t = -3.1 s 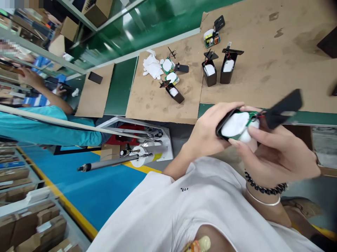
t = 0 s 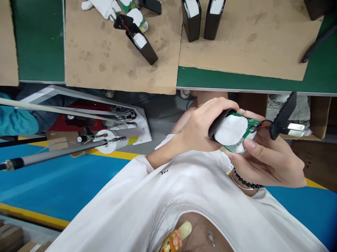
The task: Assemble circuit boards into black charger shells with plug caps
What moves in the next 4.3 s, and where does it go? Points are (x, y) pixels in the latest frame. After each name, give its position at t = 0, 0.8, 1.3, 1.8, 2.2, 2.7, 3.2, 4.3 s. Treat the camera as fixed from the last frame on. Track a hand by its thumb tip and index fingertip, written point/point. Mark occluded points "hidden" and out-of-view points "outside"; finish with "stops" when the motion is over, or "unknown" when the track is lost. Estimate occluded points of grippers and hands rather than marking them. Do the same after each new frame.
black charger shell: (218, 124) (215, 106) (237, 109) (244, 102) (235, 85) (213, 62) (217, 55) (221, 51)
circuit board with white pad and plug cap: (235, 131) (248, 116) (272, 122) (263, 108) (256, 98) (231, 54) (234, 54) (238, 48)
left hand: (236, 137)/(240, 115) (243, 135)/(256, 84) (258, 135)/(293, 89) (277, 144)/(311, 76) (263, 125)/(289, 58) (235, 82)/(237, 42) outside outside
right hand: (227, 147)/(238, 144) (224, 140)/(272, 130) (236, 138)/(298, 138) unknown

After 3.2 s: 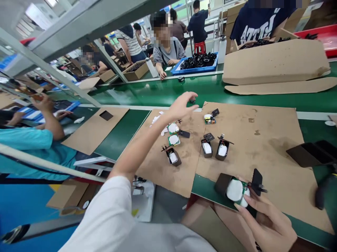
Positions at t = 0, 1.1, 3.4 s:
black charger shell: (223, 185) (226, 187) outside
circuit board with white pad and plug cap: (237, 191) (239, 190) outside
circuit board with yellow parts and plug cap: (193, 100) (209, 126) (215, 180)
left hand: (195, 110)/(197, 101) (200, 133)/(204, 126) outside

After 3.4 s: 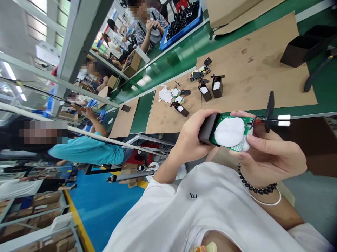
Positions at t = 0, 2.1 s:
black charger shell: (208, 129) (211, 136)
left hand: (222, 140)/(220, 115) (226, 144)/(228, 124)

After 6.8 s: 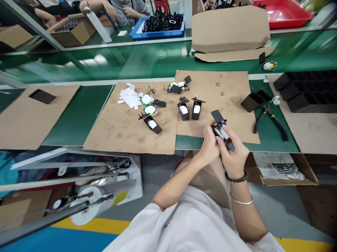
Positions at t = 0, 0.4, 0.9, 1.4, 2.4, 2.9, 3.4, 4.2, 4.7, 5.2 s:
black charger shell: (219, 133) (224, 124) (222, 121) (223, 122) (213, 123) (215, 126) (215, 129) (186, 87) (165, 56) (165, 56)
circuit board with white pad and plug cap: (222, 131) (228, 120) (228, 119) (230, 118) (216, 121) (218, 123) (218, 127) (188, 84) (165, 50) (165, 50)
circuit board with white pad and plug cap: (269, 66) (269, 66) (269, 66) (269, 66) (269, 66) (269, 66) (269, 66) (269, 66) (220, 33) (238, 125)
left hand: (227, 138)/(219, 121) (193, 141)/(196, 131) (170, 139)/(170, 133) (170, 140)/(171, 133) (170, 141)/(171, 133) (216, 136)/(210, 118) (213, 137)/(216, 122) unknown
right hand: (218, 138)/(223, 127) (225, 129)/(225, 123) (229, 126)/(228, 123) (228, 125)/(229, 123) (213, 131)/(214, 126) (228, 127)/(226, 131) (237, 120)/(234, 119) (230, 114)/(223, 114) (232, 112)/(225, 113) (223, 129)/(225, 119)

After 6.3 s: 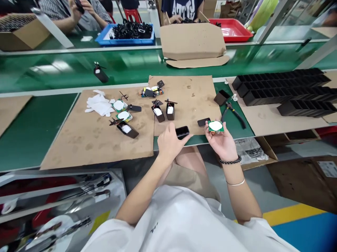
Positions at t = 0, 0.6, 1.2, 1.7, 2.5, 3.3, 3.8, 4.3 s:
circuit board with white pad and plug cap: (215, 127) (213, 135) (209, 158) (216, 159) (189, 152) (191, 163) stops
black charger shell: (182, 132) (186, 134) (190, 154) (196, 156) (177, 152) (179, 160) stops
left hand: (190, 134)/(176, 129) (193, 143)/(189, 127) (199, 162)/(200, 142) (204, 163)/(205, 143) (191, 173)/(183, 145) (191, 176)/(189, 148) (190, 173)/(188, 148) (190, 168)/(187, 145)
right hand: (224, 119)/(211, 121) (223, 133)/(220, 129) (204, 172)/(217, 169) (206, 175)/(214, 171) (187, 160)/(195, 152) (190, 178)/(197, 170) (186, 178)/(191, 173) (184, 171)/(186, 176)

